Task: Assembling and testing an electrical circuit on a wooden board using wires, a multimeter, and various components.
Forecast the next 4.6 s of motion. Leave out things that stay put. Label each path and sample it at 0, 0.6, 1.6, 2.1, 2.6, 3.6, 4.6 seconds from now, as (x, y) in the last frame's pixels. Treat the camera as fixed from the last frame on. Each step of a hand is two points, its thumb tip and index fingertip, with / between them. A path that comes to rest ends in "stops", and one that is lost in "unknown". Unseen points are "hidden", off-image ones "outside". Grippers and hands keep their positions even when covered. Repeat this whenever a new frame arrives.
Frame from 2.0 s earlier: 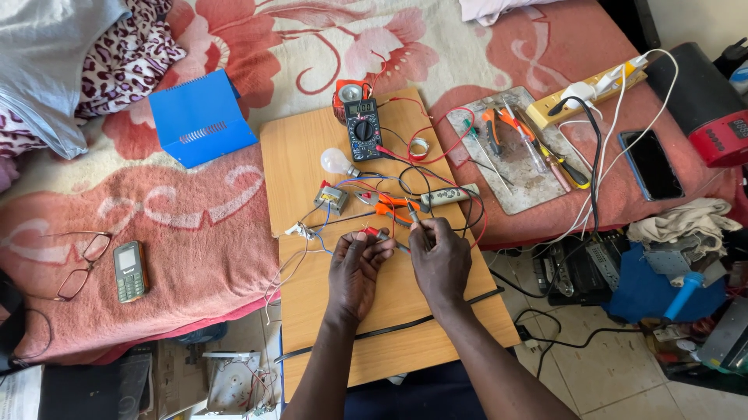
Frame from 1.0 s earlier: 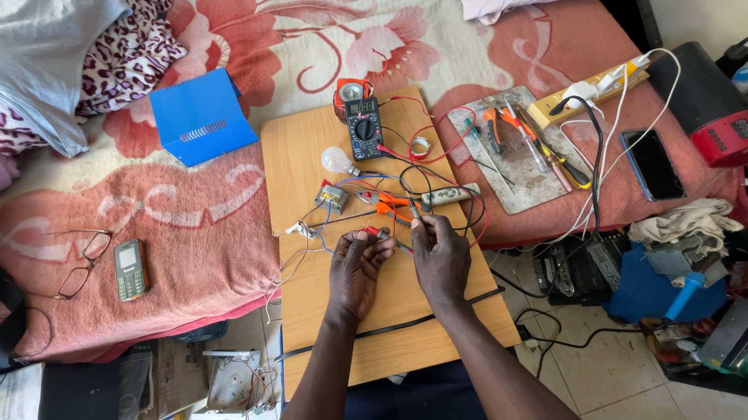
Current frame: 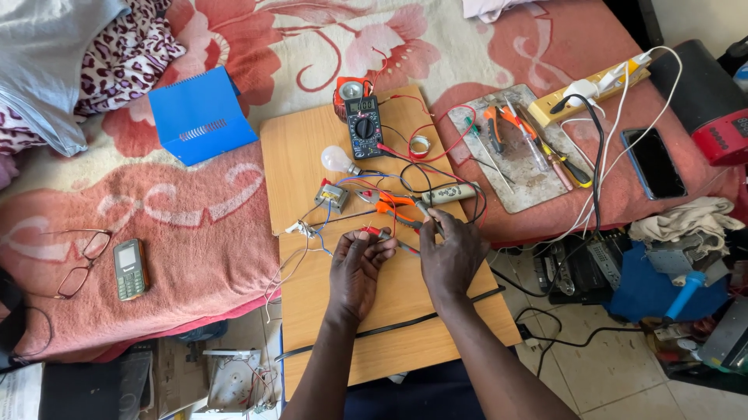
grey test probe with black lead: (427, 212) (431, 212) (432, 202) (417, 194) (419, 186) (439, 206) (437, 200)
right hand: (429, 219)/(428, 212) (439, 220)/(438, 212) (440, 212)/(440, 202) (424, 199)/(423, 188) (426, 192)/(426, 182) (452, 206)/(448, 203) (447, 202)/(446, 196)

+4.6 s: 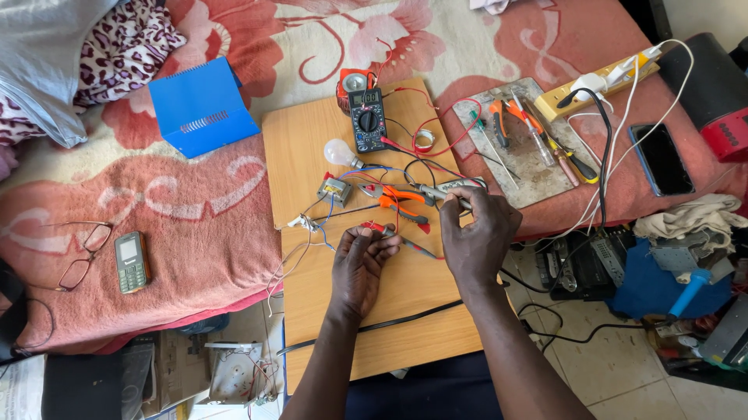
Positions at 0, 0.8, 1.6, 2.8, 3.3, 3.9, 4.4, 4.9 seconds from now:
grey test probe with black lead: (442, 195) (468, 189) (418, 210) (399, 167) (429, 142) (441, 153) (409, 199) (410, 192)
right hand: (452, 197)/(451, 191) (462, 211)/(480, 195) (422, 224)/(419, 226) (390, 174)/(393, 171) (436, 159)/(433, 156) (445, 167)/(442, 150) (418, 208)/(415, 198) (419, 200)/(417, 191)

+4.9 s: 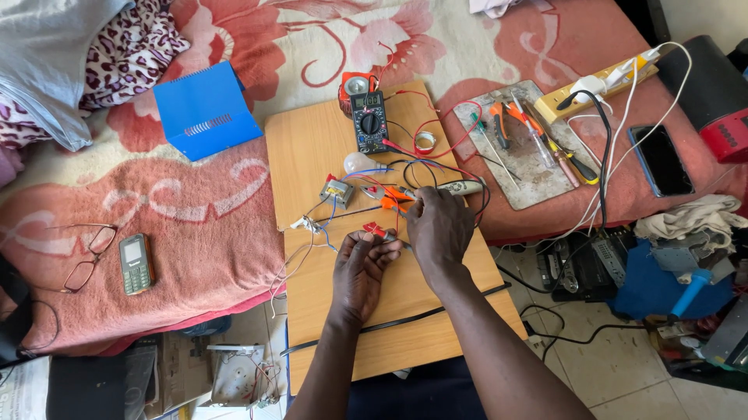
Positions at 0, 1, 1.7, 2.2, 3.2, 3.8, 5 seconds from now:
grey test probe with black lead: (411, 195) (415, 194) (414, 191) (415, 192) (415, 192) (416, 192) (419, 178)
right hand: (420, 202)/(418, 194) (423, 203)/(421, 192) (425, 197)/(419, 186) (426, 200)/(421, 188) (427, 200)/(421, 188) (428, 200)/(422, 188) (429, 187)/(426, 174)

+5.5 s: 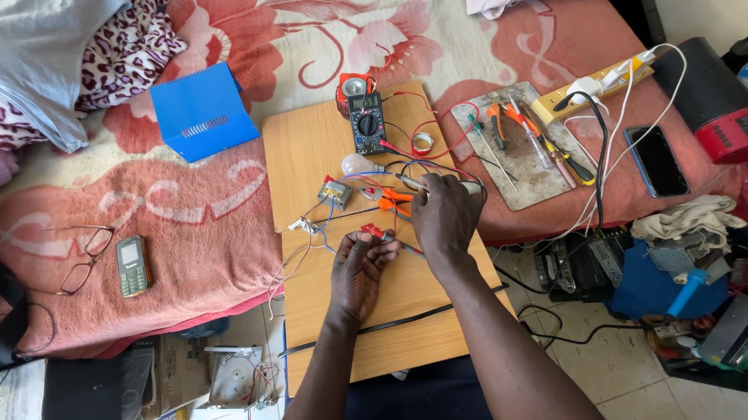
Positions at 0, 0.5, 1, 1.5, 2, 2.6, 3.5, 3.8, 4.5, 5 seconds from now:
grey test probe with black lead: (415, 184) (416, 186) (416, 178) (416, 176) (416, 177) (400, 218) (389, 224) (389, 224) (402, 230) (402, 230)
grey test probe with red lead: (403, 245) (403, 245) (402, 244) (403, 244) (404, 245) (394, 238) (384, 229) (387, 230) (404, 237) (404, 237)
left hand: (367, 236)/(367, 239) (367, 236)/(367, 240) (366, 237)/(367, 239) (366, 236)/(367, 240) (365, 236)/(367, 239) (367, 234)/(367, 237) (373, 238)/(371, 242) (384, 238)/(381, 242) (386, 236)/(384, 241) (387, 233)/(385, 243)
right hand: (423, 192)/(421, 181) (423, 196)/(423, 185) (424, 188)/(422, 177) (425, 186)/(423, 174) (426, 187)/(425, 175) (406, 226)/(403, 216) (401, 235)/(400, 226) (403, 234)/(401, 227) (463, 205)/(460, 200) (508, 153)/(509, 145)

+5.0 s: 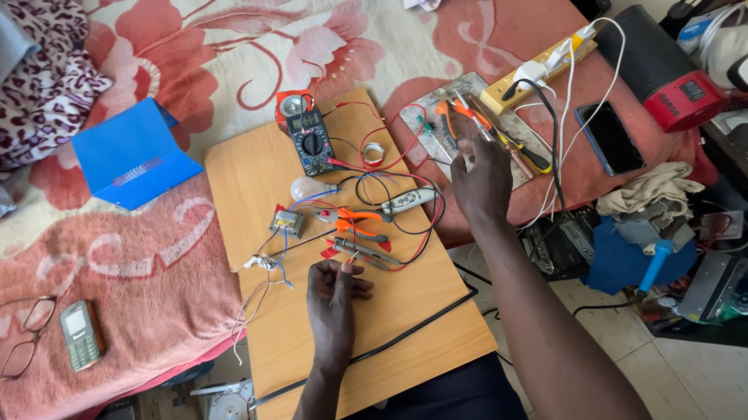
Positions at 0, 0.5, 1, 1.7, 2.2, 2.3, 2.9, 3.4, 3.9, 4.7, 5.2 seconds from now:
right hand: (460, 156)/(459, 147) (476, 107)/(493, 86) (472, 101)/(497, 82) (465, 99)/(495, 82) (470, 95)/(494, 82) (469, 99)/(494, 83) (475, 101)/(481, 93) (416, 152)/(413, 147) (364, 209)/(363, 202) (356, 248)/(352, 240) (353, 251)/(348, 246)

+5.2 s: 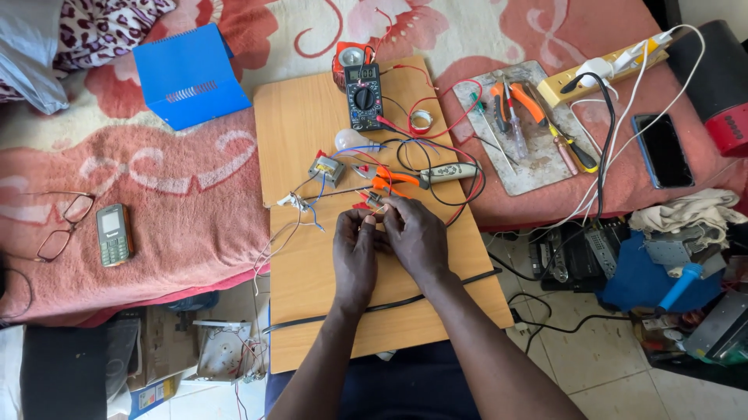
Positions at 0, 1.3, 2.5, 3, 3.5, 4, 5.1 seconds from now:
small component with thin wire leads: (378, 212) (373, 218) (371, 217) (371, 215) (368, 215) (362, 209) (367, 216)
right hand: (388, 206)/(385, 200) (390, 205)/(385, 198) (384, 138)/(388, 114) (389, 133)/(371, 98) (381, 122)/(374, 103) (386, 115)/(385, 93) (362, 224)/(367, 219)

